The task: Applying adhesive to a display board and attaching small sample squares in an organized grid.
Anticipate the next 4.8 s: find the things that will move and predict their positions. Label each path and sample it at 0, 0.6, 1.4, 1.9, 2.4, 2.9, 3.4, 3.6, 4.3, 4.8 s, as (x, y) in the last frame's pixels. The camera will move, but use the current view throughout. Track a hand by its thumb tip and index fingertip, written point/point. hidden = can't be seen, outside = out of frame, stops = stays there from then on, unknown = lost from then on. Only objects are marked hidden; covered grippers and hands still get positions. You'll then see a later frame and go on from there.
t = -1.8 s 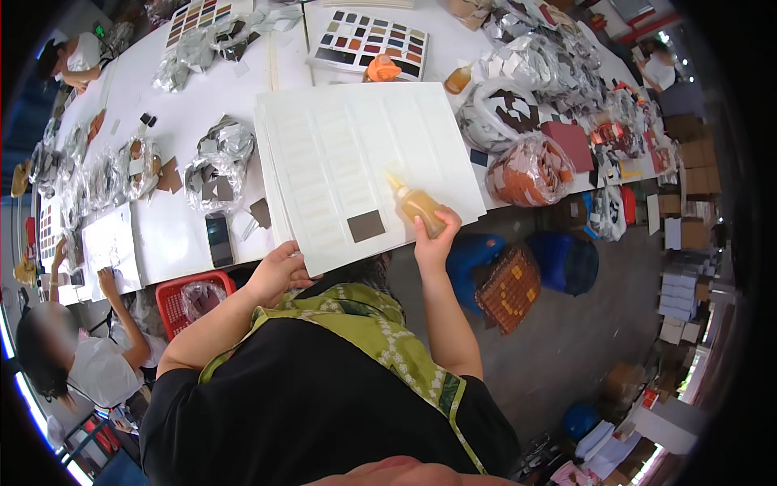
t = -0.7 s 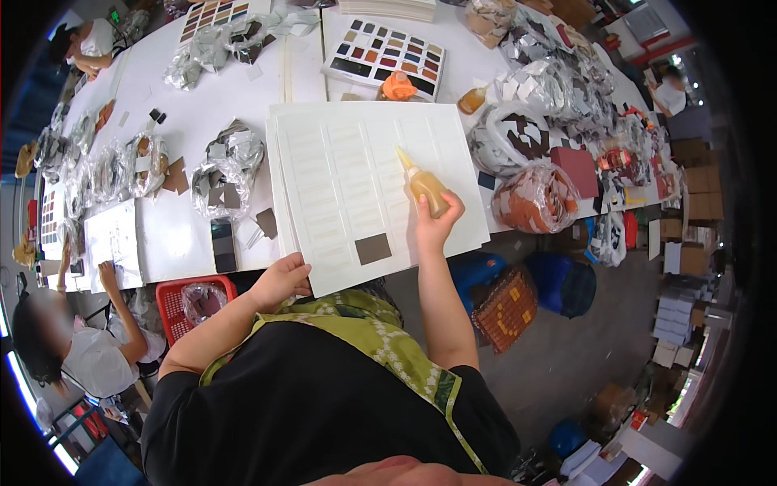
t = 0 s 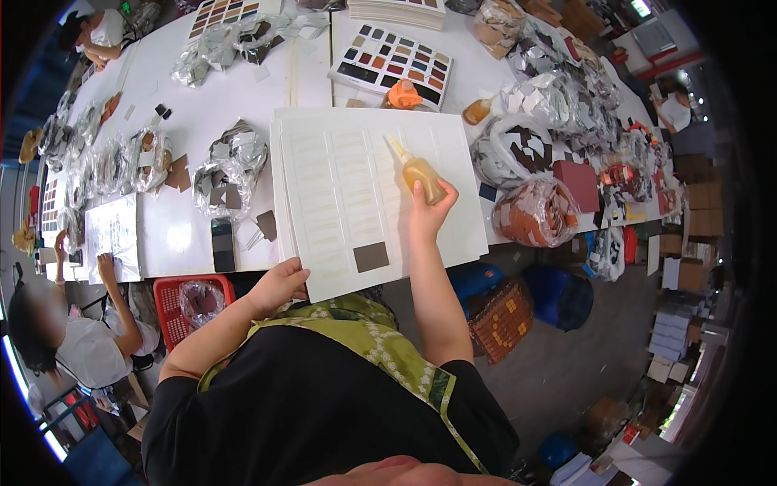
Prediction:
glue squeeze bottle: (420, 176) (455, 171) (459, 195) (456, 205) (453, 222) (453, 237) (458, 255) (464, 257) (469, 281) (495, 278)
left hand: (308, 271)/(316, 272) (307, 270)/(315, 274) (305, 270)/(312, 273) (305, 269)/(309, 273) (304, 269)/(308, 272) (304, 267)/(306, 272) (303, 264)/(304, 271) (304, 264)/(307, 269) (300, 262)/(304, 266) (293, 264)/(303, 263)
right hand: (416, 184)/(435, 181) (455, 177)/(474, 177) (456, 201)/(477, 198) (454, 213)/(473, 209) (452, 231)/(471, 228) (449, 245)/(469, 241) (454, 264)/(474, 260) (464, 266)/(483, 265) (463, 290)/(484, 287) (492, 285)/(510, 285)

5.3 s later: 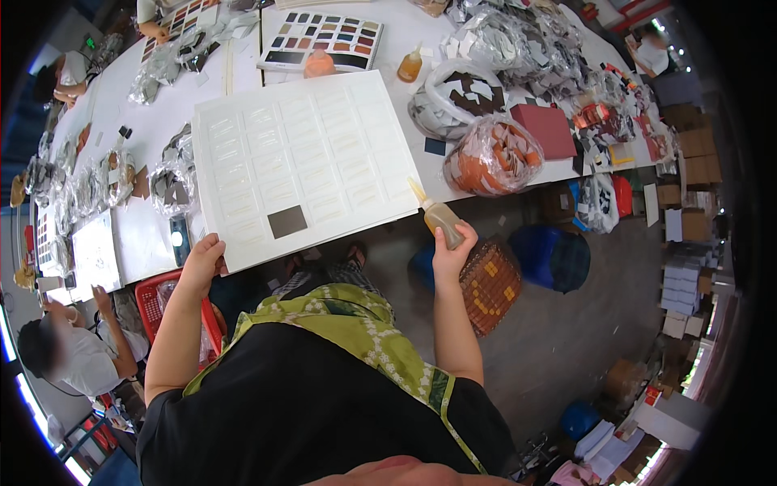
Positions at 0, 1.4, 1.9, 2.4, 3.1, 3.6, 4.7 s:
glue squeeze bottle: (442, 222) (423, 179) (410, 168) (408, 151) (411, 129) (396, 123) (332, 253)
white grid display board: (306, 163) (294, 151) (289, 149) (282, 145) (272, 141) (263, 138) (120, 187)
left hand: (223, 242)/(233, 244) (225, 244)/(231, 249) (225, 245)/(232, 249) (226, 245)/(234, 249) (227, 248)/(235, 250) (232, 250)/(232, 230) (146, 237)/(143, 229)
right hand: (438, 230)/(459, 227) (423, 188)/(442, 181) (410, 177)/(429, 169) (408, 159)/(428, 152) (411, 136)/(430, 129) (398, 127)/(414, 120) (335, 264)/(351, 251)

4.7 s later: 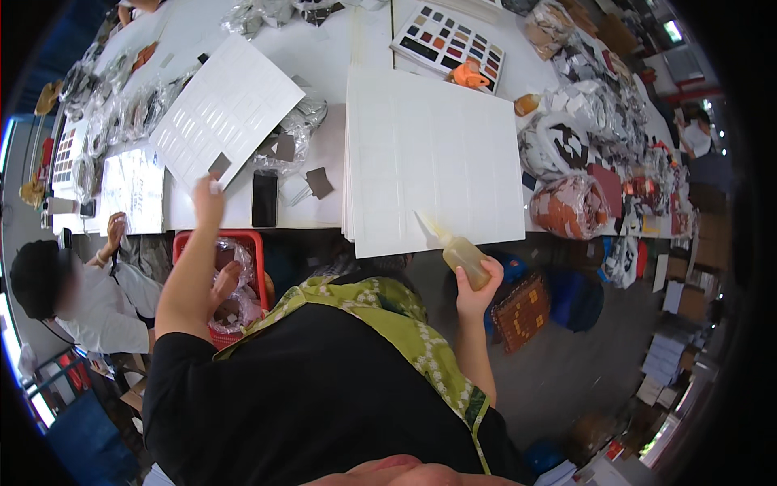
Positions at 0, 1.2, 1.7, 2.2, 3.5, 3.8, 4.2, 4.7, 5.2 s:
glue squeeze bottle: (463, 259) (441, 276) (443, 281) (474, 281) (485, 276) (487, 269) (486, 229) (486, 230) (483, 286)
white grid display board: (226, 117) (145, 196) stops
white grid display board: (433, 162) (433, 162) (433, 162) (433, 162) (433, 162) (433, 162) (433, 162) (434, 169) (449, 168)
dark brown sample square: hidden (288, 180) (357, 194) (420, 227) (428, 216) (425, 216) (421, 223) (428, 221) (445, 229)
left hand: (216, 184)/(214, 174) (275, 181)/(277, 174) (340, 193)/(351, 189) (411, 223)/(419, 223) (424, 263)/(435, 224) (419, 271)/(431, 223) (354, 246)/(357, 228) (366, 240)/(374, 232) (393, 257)/(398, 261)
right hand: (461, 269)/(485, 262) (432, 285)/(457, 288) (436, 291)/(462, 290) (480, 292)/(483, 286) (496, 286)/(497, 280) (500, 279)/(501, 272) (501, 243)/(502, 231) (500, 242)/(503, 231) (474, 297)/(503, 292)

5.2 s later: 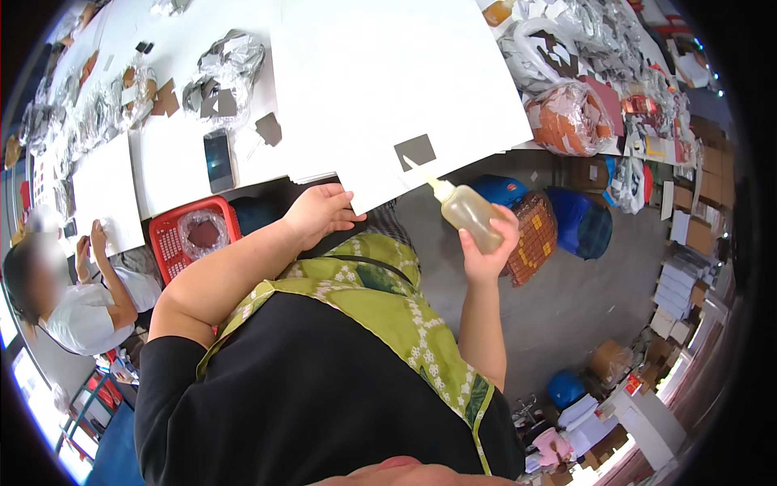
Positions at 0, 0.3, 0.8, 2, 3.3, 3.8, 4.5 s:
glue squeeze bottle: (469, 214) (454, 232) (447, 225) (433, 190) (412, 144) (398, 123) (394, 84)
right hand: (460, 229)/(495, 219) (443, 246)/(475, 238) (440, 237)/(469, 231) (429, 204)/(457, 196) (409, 155)/(436, 147) (397, 133)/(423, 124) (393, 94)/(418, 87)

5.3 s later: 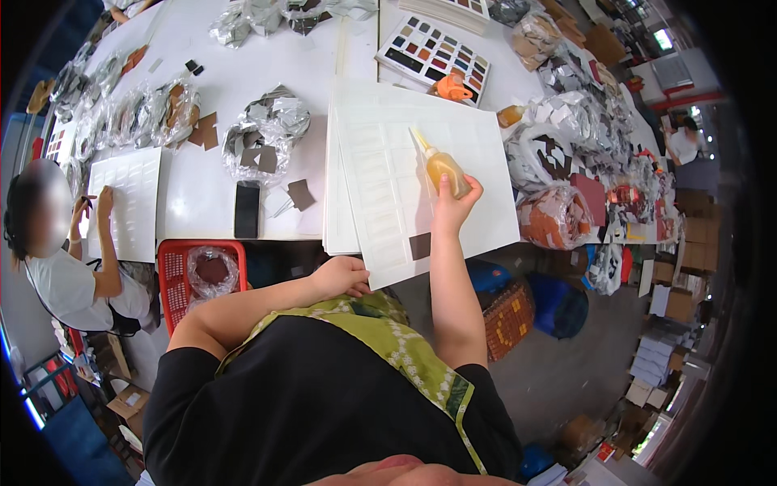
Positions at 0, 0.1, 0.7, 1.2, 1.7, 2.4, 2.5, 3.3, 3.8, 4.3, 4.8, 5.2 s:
glue squeeze bottle: (443, 171) (443, 170) (430, 183) (439, 201) (458, 221) (446, 244) (456, 251) (475, 276) (482, 274) (475, 260) (470, 243) (465, 234)
left hand: (369, 274)/(372, 280) (367, 274)/(372, 280) (366, 273)/(372, 277) (365, 273)/(371, 278) (365, 272)/(371, 278) (359, 271)/(365, 276) stops
right hand: (444, 175)/(460, 176) (444, 175)/(462, 175) (434, 189)/(452, 185) (440, 209)/(459, 206) (457, 227)/(473, 224) (442, 254)/(464, 249) (449, 258)/(470, 256) (470, 284)/(488, 282) (474, 282)/(494, 281) (471, 267)/(489, 266) (467, 251)/(485, 248) (465, 241)/(484, 238)

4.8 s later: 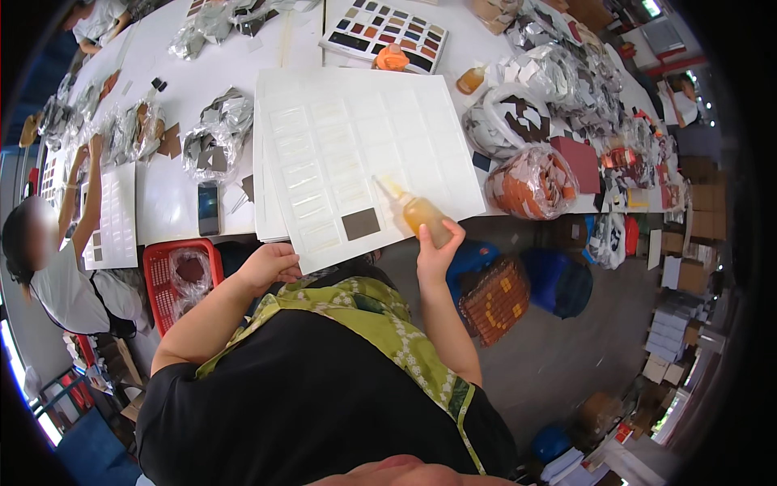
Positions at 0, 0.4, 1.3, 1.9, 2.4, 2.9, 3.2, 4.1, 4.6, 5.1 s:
glue squeeze bottle: (424, 219) (415, 209) (418, 169) (409, 150) (401, 138) (432, 138) (434, 145) (445, 176) (458, 194) (464, 214)
right hand: (421, 227)/(442, 222) (418, 217)/(437, 211) (415, 178)/(435, 172) (412, 157)/(430, 152) (407, 143)/(424, 139) (433, 144)/(451, 140) (436, 150)/(452, 145) (447, 181)/(463, 179) (453, 200)/(472, 197) (462, 220)/(481, 218)

